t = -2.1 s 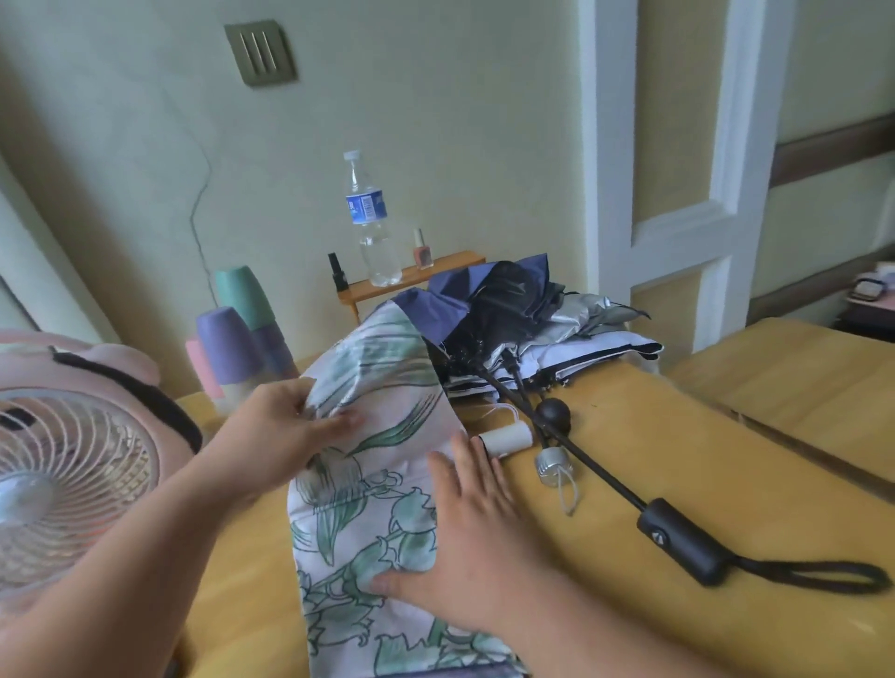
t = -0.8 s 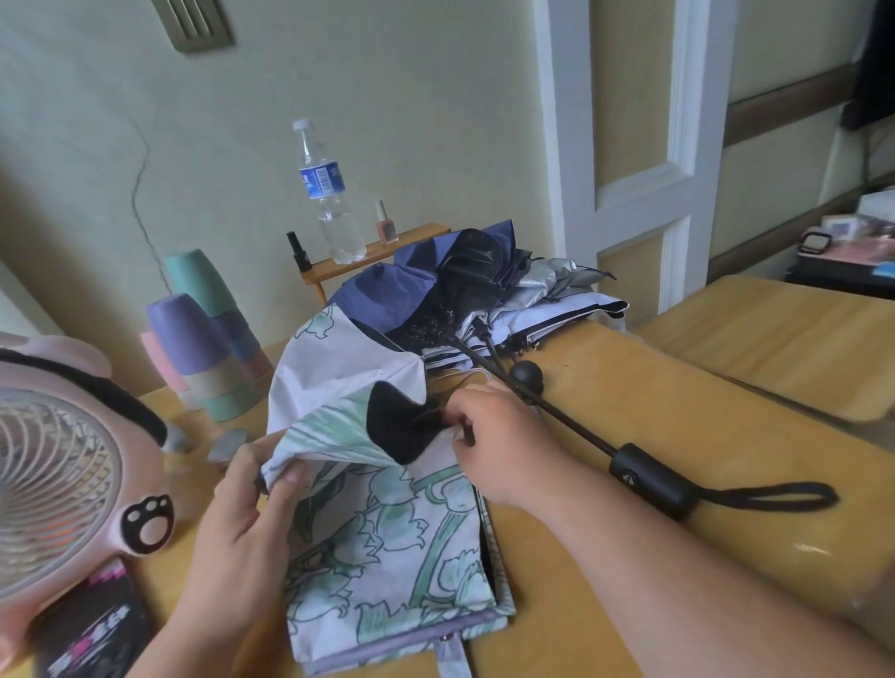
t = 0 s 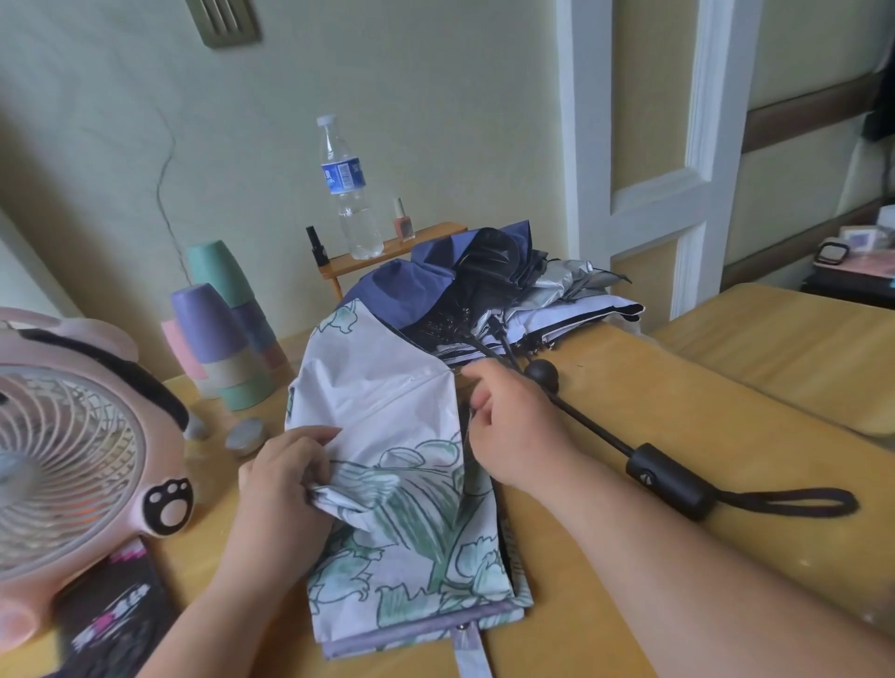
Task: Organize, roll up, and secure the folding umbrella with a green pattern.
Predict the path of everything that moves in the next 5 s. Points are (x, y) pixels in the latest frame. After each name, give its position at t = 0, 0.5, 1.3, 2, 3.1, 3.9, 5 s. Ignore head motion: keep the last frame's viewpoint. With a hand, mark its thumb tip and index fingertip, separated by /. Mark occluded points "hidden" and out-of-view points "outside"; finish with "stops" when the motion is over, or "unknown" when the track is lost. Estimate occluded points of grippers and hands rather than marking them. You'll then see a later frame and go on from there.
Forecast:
white folding umbrella with green floral pattern: (399, 472) (403, 474) (400, 474) (382, 482) (389, 489) (377, 487) (379, 489)
left hand: (336, 491)/(319, 480) (335, 507)/(317, 495) (373, 551)/(371, 448) (394, 491)/(406, 443) (404, 506)/(410, 451) (386, 505)/(414, 484) (337, 539)/(335, 470)
right hand: (482, 410)/(459, 372) (476, 396)/(463, 387) (486, 415)/(471, 431) (460, 427)/(446, 409) (506, 571)/(471, 556) (372, 470)/(376, 428) (407, 477)/(397, 414)

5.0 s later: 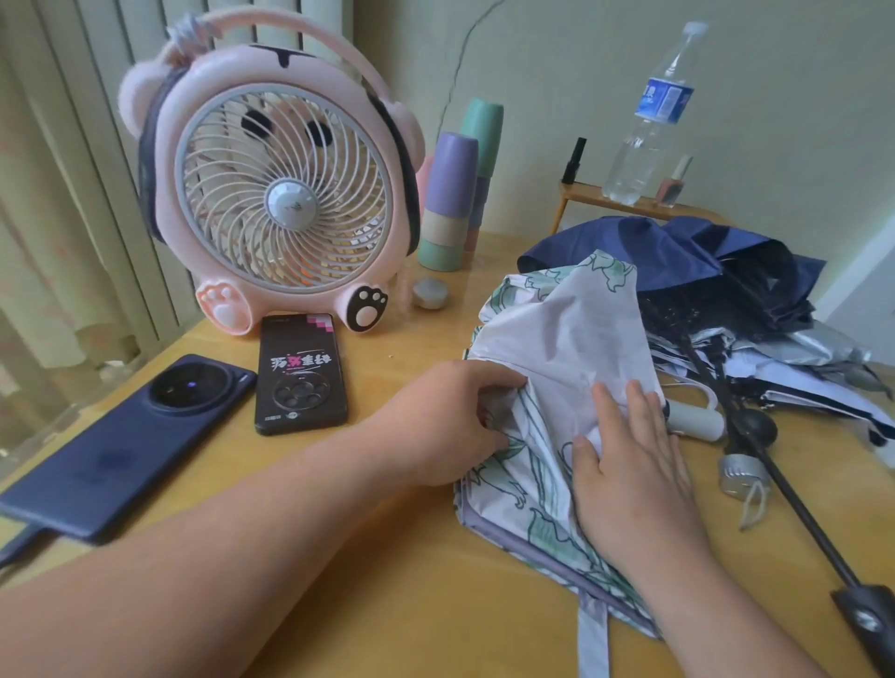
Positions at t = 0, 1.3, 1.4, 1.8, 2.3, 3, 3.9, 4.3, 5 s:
white folding umbrella with green floral pattern: (557, 419) (550, 422) (551, 424) (551, 424) (574, 414) (574, 421) (576, 422) (562, 419) (575, 417)
left hand: (505, 434)/(531, 377) (465, 487)/(467, 431) (497, 479)/(489, 414) (476, 473)/(490, 460) (498, 453)/(498, 453) (508, 493)/(497, 471) (570, 527)/(579, 395) (588, 506)/(543, 428) (599, 496)/(587, 382)
right hand: (585, 428)/(606, 366) (572, 426)/(603, 369) (571, 427)/(603, 369) (571, 432)/(602, 371) (598, 583)/(580, 503) (665, 598)/(633, 598) (605, 401)/(618, 340) (587, 414)/(627, 357) (620, 398)/(645, 344)

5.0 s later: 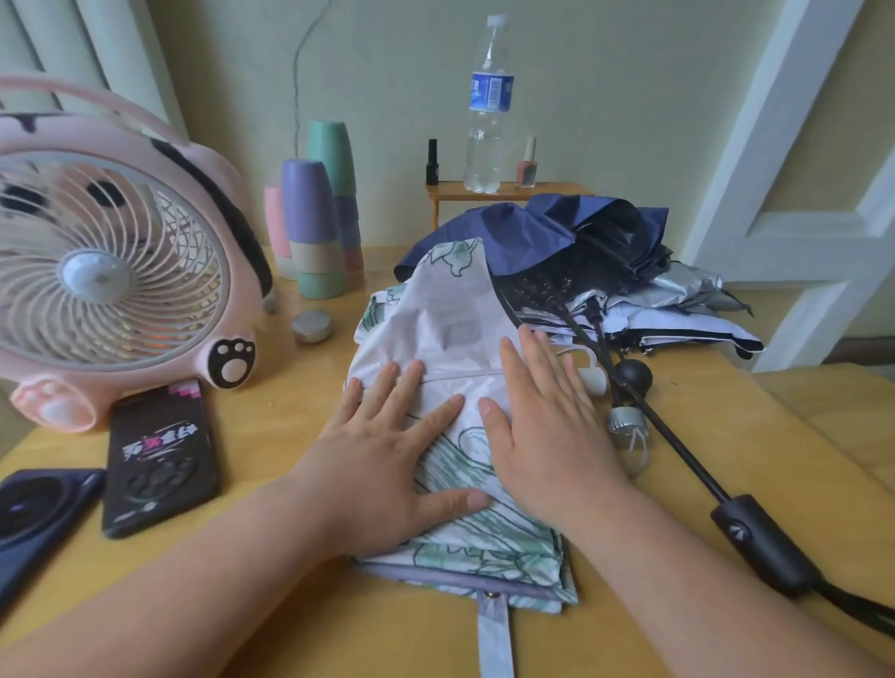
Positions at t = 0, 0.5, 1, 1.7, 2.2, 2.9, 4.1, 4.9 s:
white folding umbrella with green floral pattern: (454, 419) (443, 423) (435, 422) (425, 411) (435, 409) (456, 396) (455, 411) (451, 437)
left hand: (486, 494)/(462, 381) (408, 444)/(430, 395) (408, 554)/(434, 403) (389, 375)/(359, 328) (405, 360)/(381, 358) (389, 375)/(391, 300) (423, 347)/(380, 393) (392, 401)/(368, 398)
right hand: (490, 389)/(508, 329) (490, 396)/(517, 342) (429, 420)/(457, 353) (459, 421)/(519, 350) (456, 413)/(527, 344) (486, 412)/(569, 321) (521, 405)/(510, 348) (530, 474)/(551, 492)

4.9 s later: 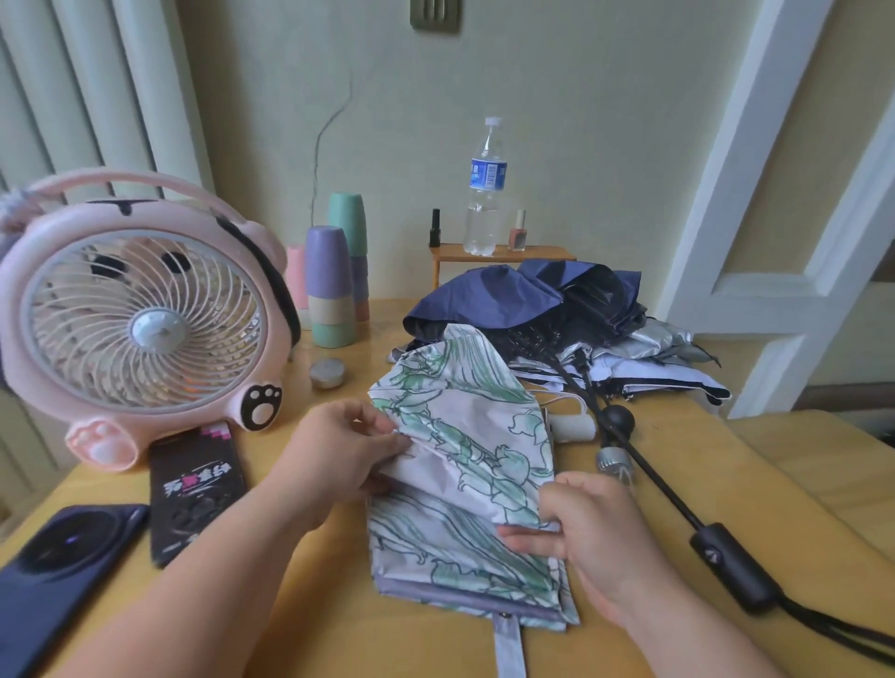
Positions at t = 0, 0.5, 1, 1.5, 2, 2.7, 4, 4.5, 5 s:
left hand: (411, 441)/(390, 438) (374, 446)/(384, 428) (371, 458)/(372, 446) (415, 426)/(402, 443) (405, 462)/(384, 432) (419, 460)/(385, 436) (417, 440)/(398, 420) (409, 477)/(394, 425) (397, 483)/(404, 457)
right hand: (533, 505)/(554, 518) (510, 491)/(530, 513) (534, 484)/(528, 482) (519, 476)/(527, 494) (541, 447)/(531, 468) (543, 457)/(538, 476) (529, 473)/(545, 479) (524, 487)/(549, 457) (539, 494)/(531, 464)

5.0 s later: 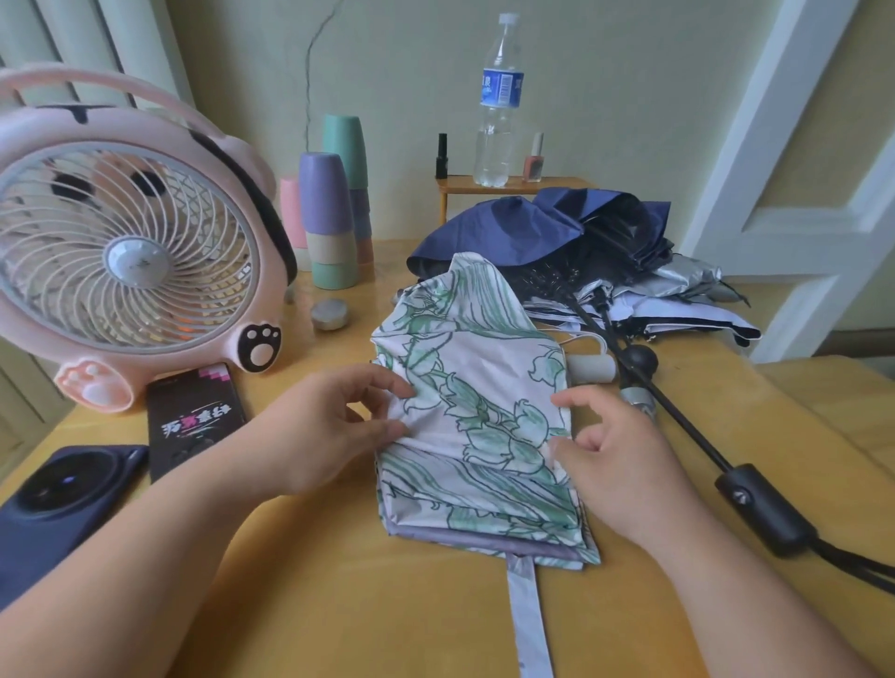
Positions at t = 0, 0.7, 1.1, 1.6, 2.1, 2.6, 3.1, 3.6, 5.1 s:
left hand: (404, 423)/(411, 396) (406, 418)/(397, 410) (405, 420)/(392, 421) (407, 400)/(396, 408) (423, 424)/(411, 378) (410, 387)/(394, 353) (432, 420)/(411, 392) (409, 376)/(380, 360) (410, 361)/(392, 310)
right hand: (555, 434)/(548, 404) (550, 440)/(545, 407) (475, 338)/(485, 315) (482, 367)/(480, 327) (528, 365)/(554, 319) (534, 368)/(545, 339) (522, 365)/(530, 328) (546, 368)/(582, 360) (556, 398)/(540, 368)

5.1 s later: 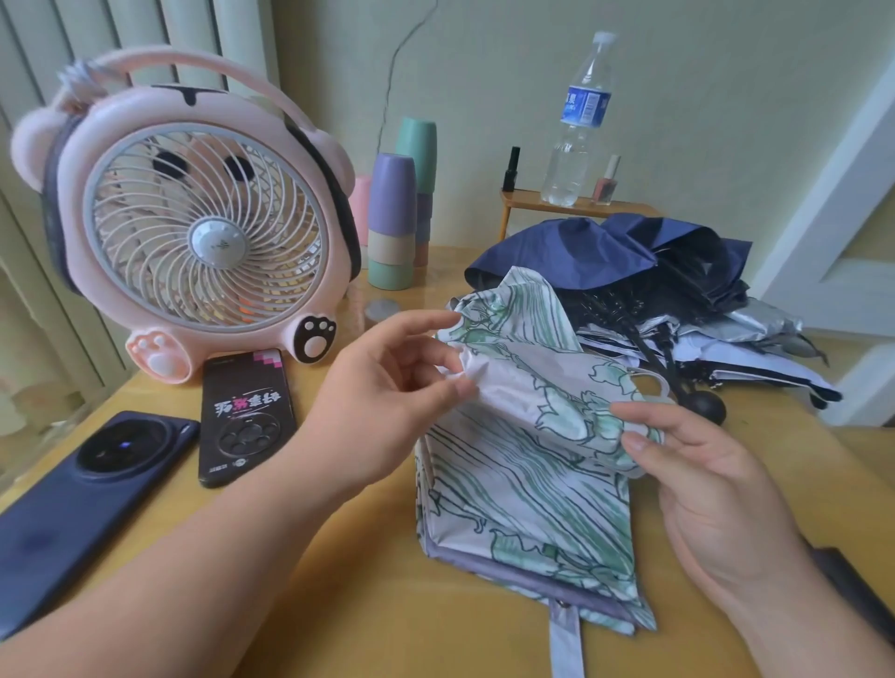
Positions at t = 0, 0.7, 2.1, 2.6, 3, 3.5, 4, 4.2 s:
left hand: (474, 378)/(461, 323) (493, 383)/(475, 284) (482, 384)/(468, 350) (474, 429)/(475, 415) (468, 454)/(461, 450) (475, 482)/(509, 454) (499, 506)/(469, 469) (528, 527)/(487, 427)
right hand: (621, 439)/(610, 406) (619, 441)/(609, 410) (638, 441)/(632, 418) (641, 472)/(622, 483) (590, 488)/(648, 518) (597, 490)/(619, 490) (517, 394)/(549, 337) (528, 395)/(575, 339)

